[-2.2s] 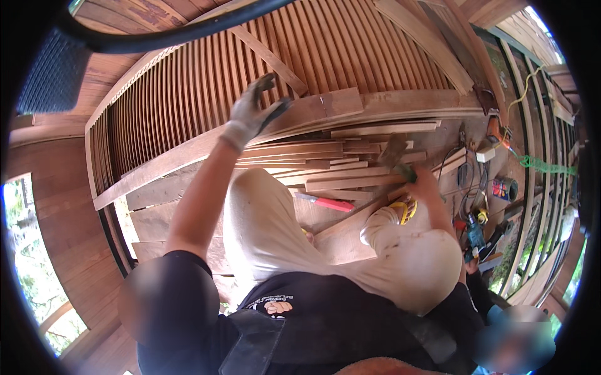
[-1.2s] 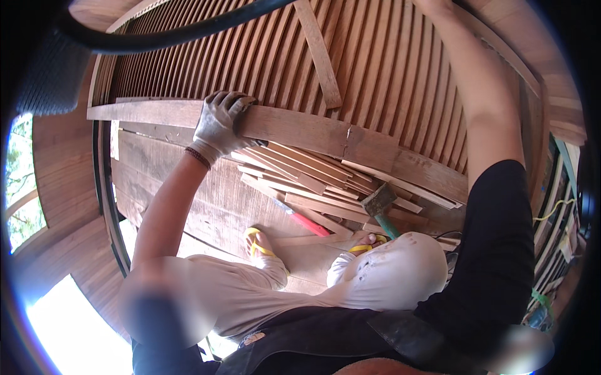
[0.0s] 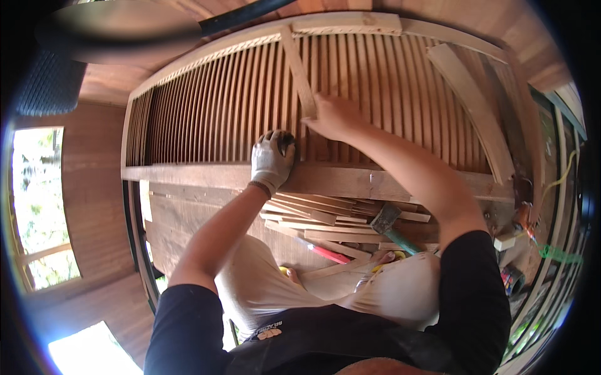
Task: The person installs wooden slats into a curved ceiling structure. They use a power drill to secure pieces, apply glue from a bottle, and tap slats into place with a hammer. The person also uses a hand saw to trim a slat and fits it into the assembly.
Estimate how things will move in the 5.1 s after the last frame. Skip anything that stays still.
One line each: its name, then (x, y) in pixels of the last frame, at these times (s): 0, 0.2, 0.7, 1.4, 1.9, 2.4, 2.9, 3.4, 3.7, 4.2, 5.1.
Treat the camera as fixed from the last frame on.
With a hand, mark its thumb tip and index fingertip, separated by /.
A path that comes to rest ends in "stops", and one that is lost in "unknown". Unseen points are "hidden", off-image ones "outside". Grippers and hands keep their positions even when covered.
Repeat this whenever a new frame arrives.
narrow wooden slat: (303, 86) (320, 81) (379, 115) (383, 110) (402, 112) (454, 156) (422, 116) (419, 114) (417, 110) (435, 120) (442, 145)
long notched wooden rail: (263, 176) (262, 175) (263, 177) (265, 172) (265, 173) (262, 174) (273, 176) (272, 182) (270, 182) (286, 177) (286, 177)
left hand: (291, 145)/(286, 135) (298, 141)/(290, 132) (297, 141)/(287, 132) (297, 140)/(286, 131) (295, 140)/(285, 131) (295, 138)/(289, 129) (307, 150)/(303, 141) (299, 160)/(297, 151) (297, 161)/(298, 150) (327, 138)/(319, 125) (344, 113)/(344, 86)
right hand: (308, 122)/(322, 111) (315, 97)/(327, 88) (375, 114)/(378, 113) (378, 111)/(383, 110) (396, 106)/(396, 106) (448, 165)/(454, 155) (419, 121)/(418, 113) (413, 135)/(415, 118) (410, 132)/(414, 115) (426, 132)/(433, 114) (429, 151)/(440, 132)

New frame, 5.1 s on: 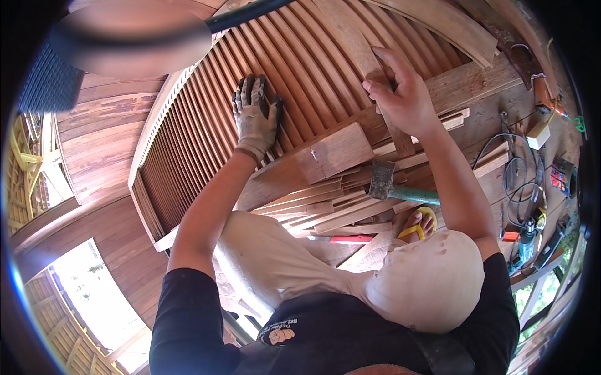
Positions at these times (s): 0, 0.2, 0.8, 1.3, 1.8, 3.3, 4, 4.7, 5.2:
narrow wooden slat: (370, 67) (371, 69) (319, 71) (305, 71) (311, 71) (299, 86) (298, 89) (301, 89) (304, 87)
long notched wooden rail: (254, 190) (254, 190) (254, 190) (254, 190) (254, 190) (289, 205) (288, 202) (284, 198) (282, 195)
long notched wooden rail: (174, 86) (174, 86) (187, 52) (201, 35) (196, 57) hidden hidden hidden hidden
left hand: (275, 101)/(257, 77) (275, 102)/(258, 77) (223, 44)/(198, 23) (213, 47)/(199, 27) (228, 46)/(212, 31) (343, 201)/(318, 160) (345, 194)/(317, 160) (345, 189)/(311, 159) (334, 192)/(306, 166)
right hand: (367, 83)/(372, 53) (369, 83)/(371, 53) (324, 75)/(314, 52) (309, 69)/(302, 46) (301, 63)/(297, 47) (285, 72)/(286, 57) (289, 84)/(290, 61) (291, 82)/(295, 60) (294, 80)/(298, 54)

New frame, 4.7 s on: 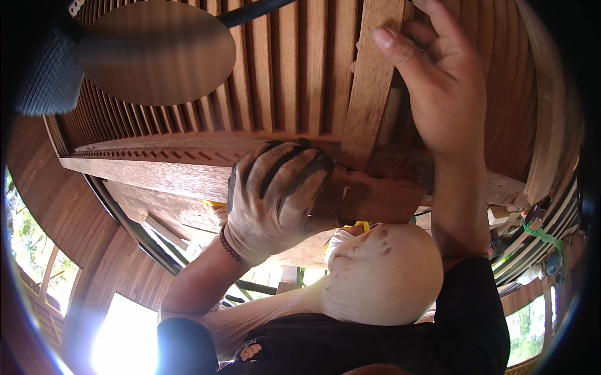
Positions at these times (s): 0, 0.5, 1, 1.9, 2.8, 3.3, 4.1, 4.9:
narrow wooden slat: (377, 47) (386, 46) (386, 47) (386, 38) outside outside (382, 18) outside
long notched wooden rail: (249, 185) (249, 178) (256, 176) (251, 175) (190, 170) (206, 177) (206, 177) (236, 170)
left hand: (346, 216)/(326, 167) (338, 227)/(315, 179) (322, 194)/(313, 175) (345, 208)/(342, 154) (326, 199)/(336, 144) unknown
right hand: (382, 32)/outside (389, 33)/outside (384, 39)/outside (384, 38)/outside (370, 35)/outside (369, 33)/outside (375, 35)/outside (441, 160)/(451, 102)

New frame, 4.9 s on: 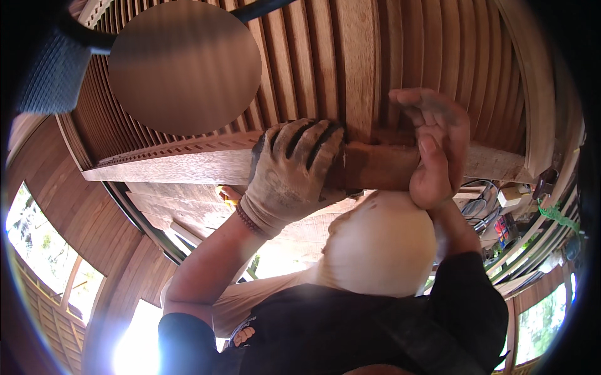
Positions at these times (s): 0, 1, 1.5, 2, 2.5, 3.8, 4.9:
narrow wooden slat: (359, 42) (359, 42) (359, 42) outside outside (461, 116) (536, 164)
hand saw with brown handle: (546, 83) (546, 83) (546, 83) (546, 83) (546, 83) (546, 83) (529, 207)
long notched wooden rail: (254, 166) (213, 163) (209, 157) (200, 152) (199, 154) (263, 129) (263, 129)
left hand: (344, 183)/(339, 130) (332, 172)/(319, 115) (334, 164)/(325, 99) (351, 160)/(345, 97) (349, 161)/(340, 99) (525, 114)/(513, 58) (553, 171)/(560, 152)
right hand: (424, 139)/(427, 88) (491, 101)/(522, 88) (502, 104)/(510, 94) (362, 67)/(381, 72) (356, 60)/(366, 56) (525, 174)/(533, 170) (502, 249)/(504, 249)

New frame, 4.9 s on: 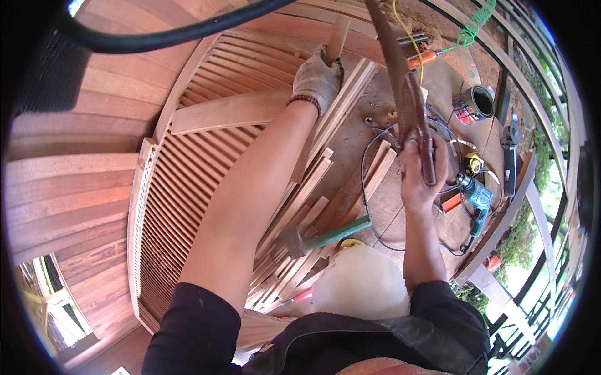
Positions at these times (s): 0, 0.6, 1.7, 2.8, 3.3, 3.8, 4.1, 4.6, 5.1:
narrow wooden slat: (319, 94) (322, 93) (319, 88) (322, 85) stops
hand saw with brown handle: (404, 84) (377, 93) (363, 77) (387, 75) (388, 70) (390, 68) (385, 69) (381, 70) (373, 65)
left hand: (336, 62)/(324, 48) (342, 39)/(342, 27) (342, 45)/(341, 34) stops
right hand: (408, 145)/(416, 140) (380, 140)/(392, 131) (369, 141)/(377, 131) (407, 139)/(413, 125) (413, 131)/(420, 121) (417, 128)/(421, 121) (409, 130)/(415, 122) (399, 131)/(404, 125) (393, 126)/(396, 117)

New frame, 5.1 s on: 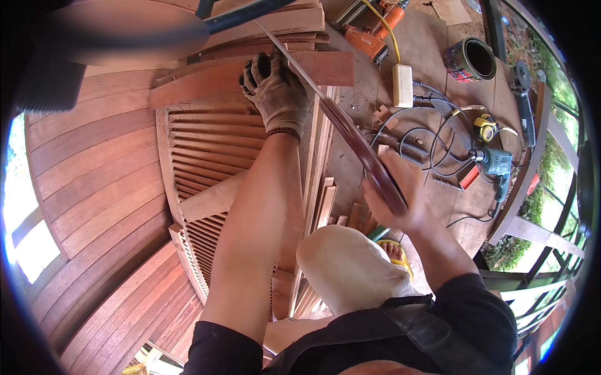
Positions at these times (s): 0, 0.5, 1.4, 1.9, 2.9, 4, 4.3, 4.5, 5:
narrow wooden slat: (286, 120) (287, 117) (289, 127) (241, 202) (231, 250) (233, 255) stops
hand saw with brown handle: (328, 105) (318, 90) (393, 117) (369, 132) stops
long notched wooden rail: (191, 267) (191, 267) (191, 267) (191, 267) (191, 267) (198, 271) (198, 273) (195, 281) (201, 309)
left hand: (286, 68)/(276, 47) (286, 68)/(277, 48) (299, 113)/(265, 100) (212, 189)/(212, 188) (254, 264)/(245, 260) (205, 248)/(183, 248) (205, 247)/(182, 246) (206, 250)/(189, 248) (224, 253)/(225, 248)
right hand: (373, 181)/(374, 172) (358, 173)/(363, 167) (402, 187)/(404, 181) (348, 209)/(346, 192) (240, 254)/(241, 248) (240, 262)/(244, 253) (240, 260)/(242, 249) (240, 261)/(239, 250) (236, 269)/(238, 260)

